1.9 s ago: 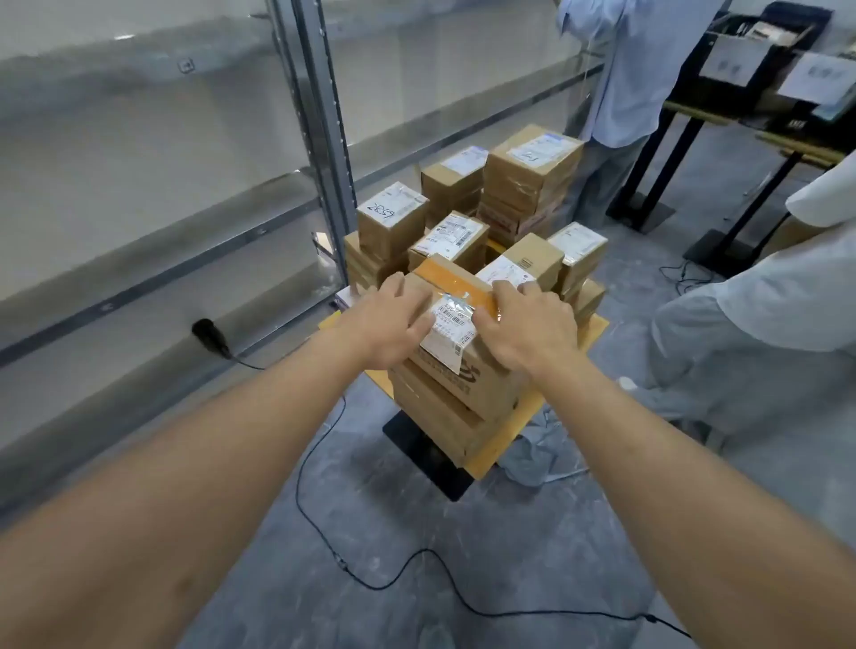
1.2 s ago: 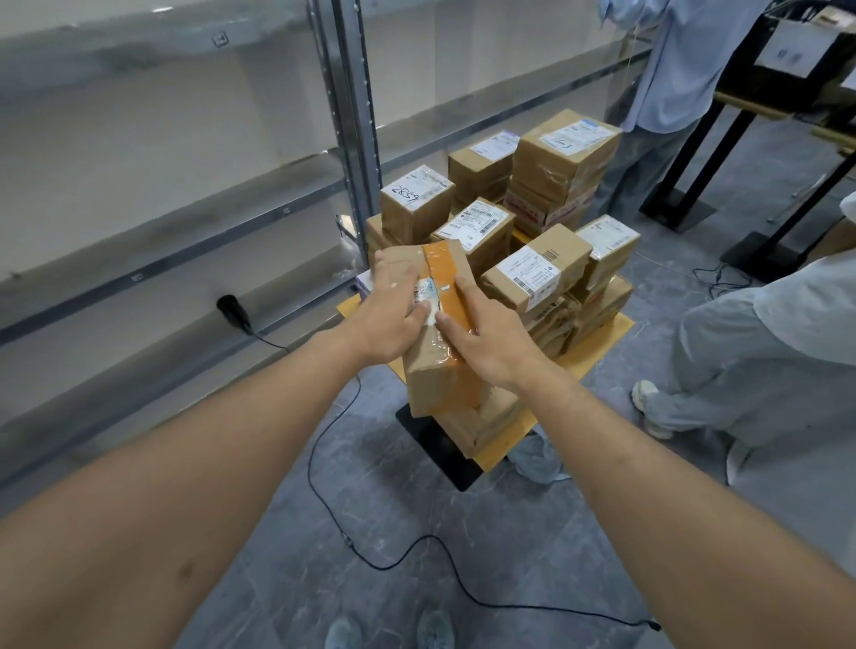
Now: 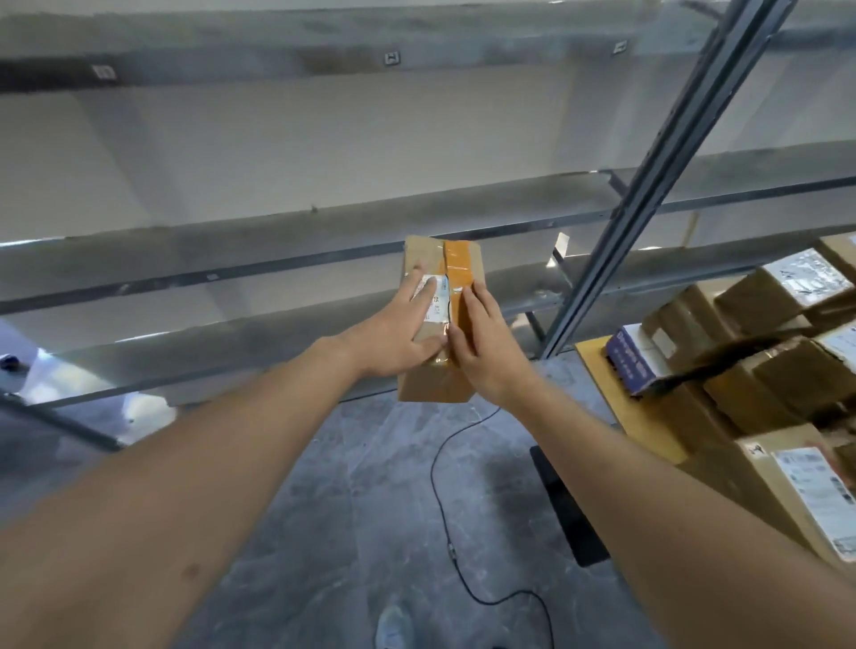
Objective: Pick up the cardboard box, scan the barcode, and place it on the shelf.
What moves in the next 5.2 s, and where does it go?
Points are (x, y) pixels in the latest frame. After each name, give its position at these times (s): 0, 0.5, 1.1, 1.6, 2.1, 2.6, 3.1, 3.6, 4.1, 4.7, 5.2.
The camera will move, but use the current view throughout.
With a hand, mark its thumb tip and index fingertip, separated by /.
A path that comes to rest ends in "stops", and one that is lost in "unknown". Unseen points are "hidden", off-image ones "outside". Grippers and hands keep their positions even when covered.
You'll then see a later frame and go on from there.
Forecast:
cardboard box with orange tape: (441, 317) (421, 288) (423, 288) (397, 292) (388, 295) (395, 293) (397, 289) (394, 292) (388, 303) (379, 314) (375, 302)
left hand: (445, 335)/(428, 274) (421, 311)/(402, 270) (420, 310)/(392, 278) (393, 312)/(380, 284) (387, 313)/(375, 290) (394, 306)/(383, 286) (394, 302)/(381, 280) (391, 306)/(381, 280) (384, 317)/(373, 293) (375, 329)/(362, 300) (373, 323)/(353, 290)
right hand: (452, 325)/(467, 285) (429, 305)/(444, 271) (429, 302)/(432, 275) (402, 308)/(406, 285) (403, 295)/(407, 285) (426, 296)/(427, 286) (433, 299)/(432, 277) (434, 302)/(429, 281) (432, 305)/(428, 285) (430, 310)/(435, 281) (429, 295)/(434, 265)

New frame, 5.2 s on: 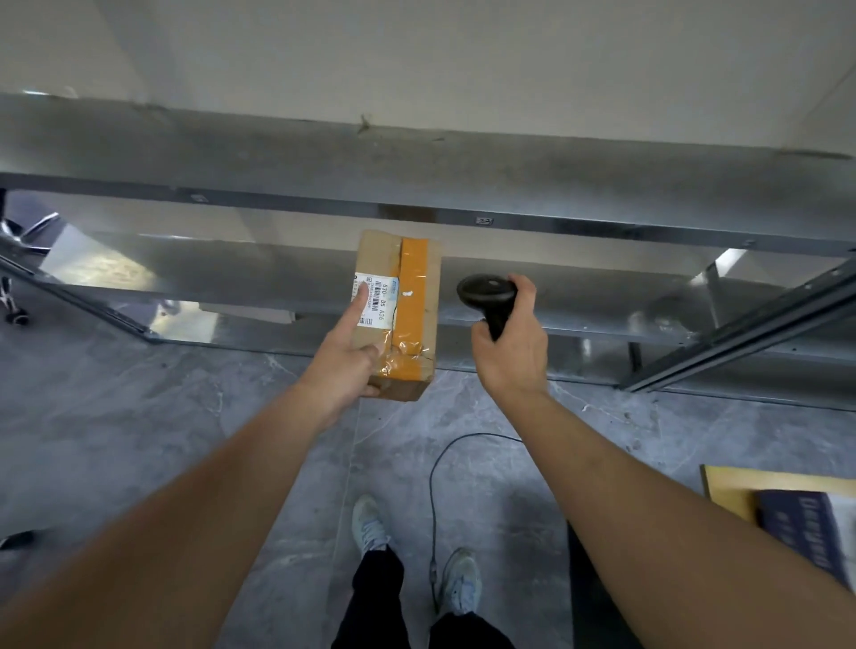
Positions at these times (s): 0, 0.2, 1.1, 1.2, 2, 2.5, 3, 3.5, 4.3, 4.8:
cardboard box with orange tape: (396, 312) (378, 312) (214, 161) (196, 149) (6, 70) outside outside outside outside outside
black corded barcode scanner: (491, 298) (482, 293) (132, 107) (74, 76) outside outside outside outside outside outside
left hand: (380, 347)/(366, 283) (359, 360)/(342, 285) (106, 233)/(50, 54) (83, 224)/(23, 37) outside outside outside outside outside outside
right hand: (487, 324)/(513, 276) (476, 322)/(506, 262) (213, 213)/(148, 19) (177, 194)/outside outside outside outside outside outside outside

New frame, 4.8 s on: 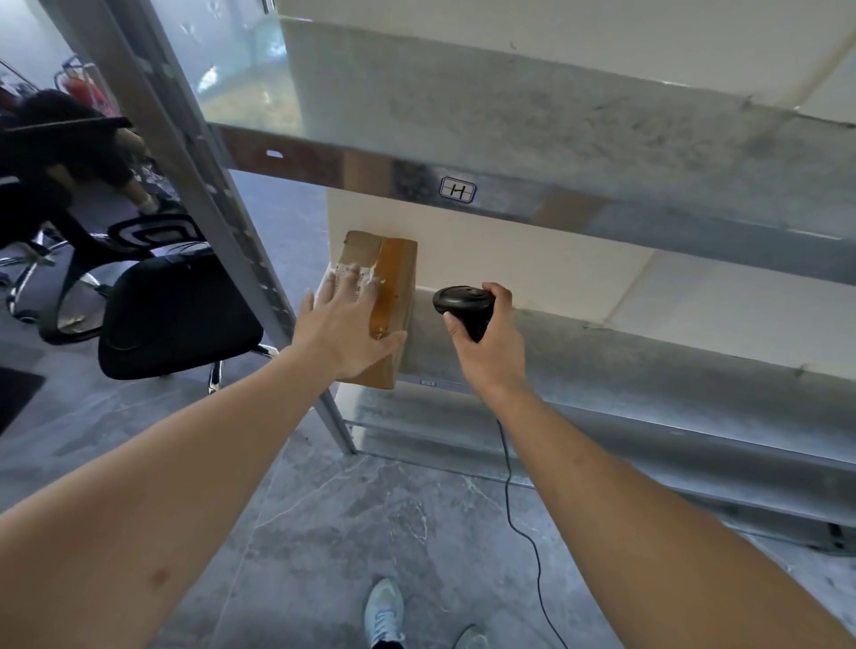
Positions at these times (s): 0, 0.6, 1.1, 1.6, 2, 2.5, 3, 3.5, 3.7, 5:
cardboard box with orange tape: (374, 305) (366, 297) (355, 292) (355, 292) hidden hidden hidden hidden hidden hidden
black corded barcode scanner: (467, 306) (473, 302) (587, 339) outside outside outside hidden hidden hidden hidden
left hand: (407, 330)/(376, 276) (395, 325)/(377, 267) (506, 347)/(502, 302) (835, 519)/(816, 462) outside outside outside outside outside unknown
right hand: (452, 313)/(483, 284) (458, 308)/(490, 279) (568, 342)/(615, 315) outside outside unknown

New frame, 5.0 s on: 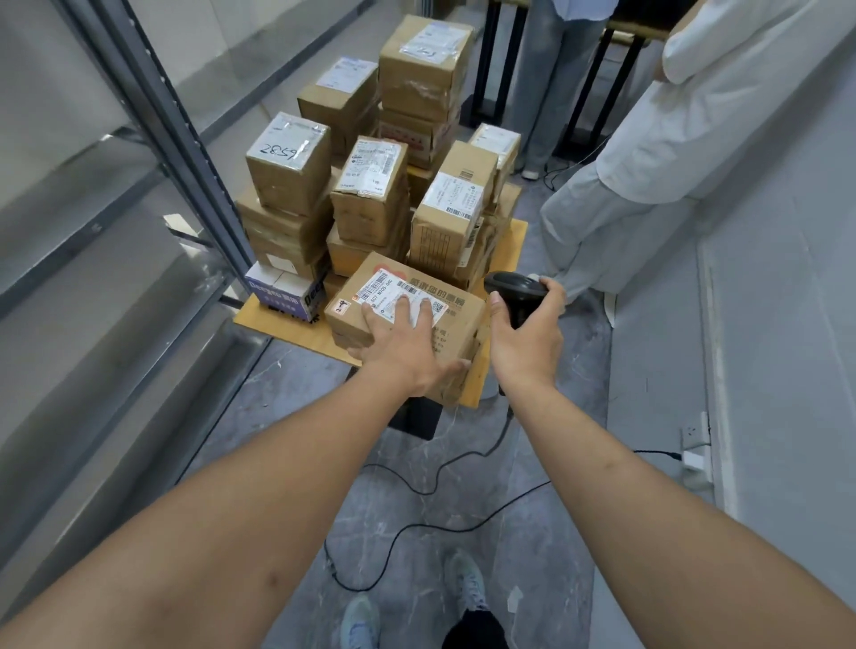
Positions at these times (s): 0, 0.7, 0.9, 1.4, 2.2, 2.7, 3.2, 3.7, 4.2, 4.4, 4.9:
black corded barcode scanner: (516, 294) (492, 291) (489, 293) (490, 296) (448, 290) (245, 290) outside outside outside hidden hidden
cardboard box with red-edged white label: (404, 317) (398, 324) (395, 324) (401, 322) (349, 319) (137, 342) outside outside outside outside hidden
left hand: (469, 359)/(423, 296) (435, 346)/(376, 301) (435, 345)/(358, 310) (444, 348)/(352, 316) (370, 360)/(290, 315) (169, 408)/(14, 354) outside outside unknown
right hand: (501, 292)/(538, 279) (478, 294)/(505, 271) (477, 296)/(502, 274) (477, 299)/(503, 276) (434, 298)/(460, 266) (217, 307)/(250, 253) outside outside outside unknown

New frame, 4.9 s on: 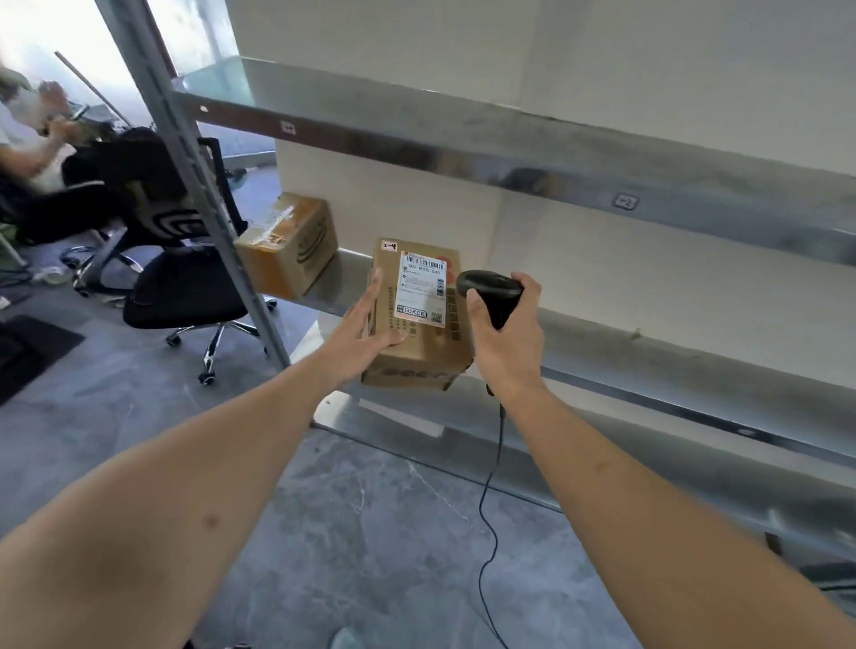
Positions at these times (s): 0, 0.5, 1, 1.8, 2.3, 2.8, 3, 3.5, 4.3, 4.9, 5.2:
black corded barcode scanner: (492, 293) (421, 255) (408, 242) (414, 246) (408, 244) (418, 247) (441, 257) (600, 351) outside hidden hidden
cardboard box with red-edged white label: (416, 312) (363, 278) (362, 260) (351, 257) (340, 253) (337, 252) (337, 252) (337, 252) hidden hidden hidden
left hand: (406, 332)/(380, 266) (355, 288)/(339, 240) (348, 268)/(338, 230) (382, 283)/(369, 239) (367, 280)/(358, 236) (372, 267)/(375, 237) (394, 269)/(405, 241) (520, 335)/(534, 314) outside outside outside
right hand: (474, 292)/(512, 271) (407, 251)/(438, 239) (398, 238)/(424, 230) (403, 242)/(432, 236) (398, 240)/(426, 233) (406, 242)/(440, 237) (429, 250)/(465, 247) (583, 334)/(640, 347) unknown

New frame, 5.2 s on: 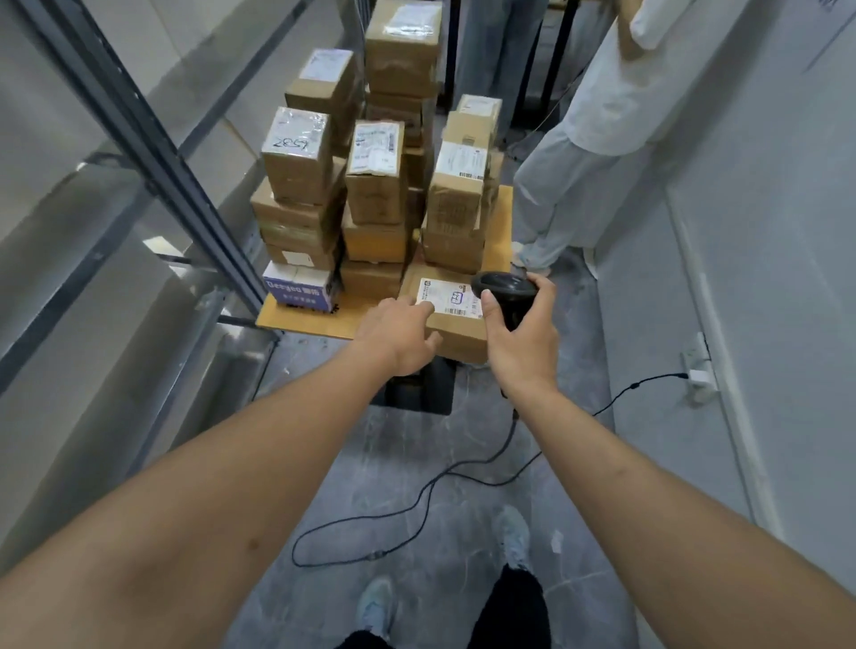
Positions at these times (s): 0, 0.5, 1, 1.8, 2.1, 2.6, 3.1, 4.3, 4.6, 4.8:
black corded barcode scanner: (506, 294) (521, 272) (524, 281) (507, 284) (503, 287) (477, 295) (356, 285) outside outside outside
cardboard box with purple-marked white label: (447, 309) (442, 302) (439, 313) (439, 320) (438, 321) (418, 329) (280, 322) outside outside outside
left hand: (440, 332)/(428, 308) (498, 324)/(462, 302) (494, 346)/(458, 299) (477, 334)/(404, 323) (471, 335)/(399, 330) (440, 343)/(376, 327) (311, 351)/(212, 331) outside outside outside
right hand: (491, 293)/(525, 276) (510, 273)/(527, 257) (514, 282)/(527, 266) (497, 286)/(510, 270) (494, 289)/(506, 274) (469, 300)/(480, 281) (348, 295)/(357, 263) outside outside outside

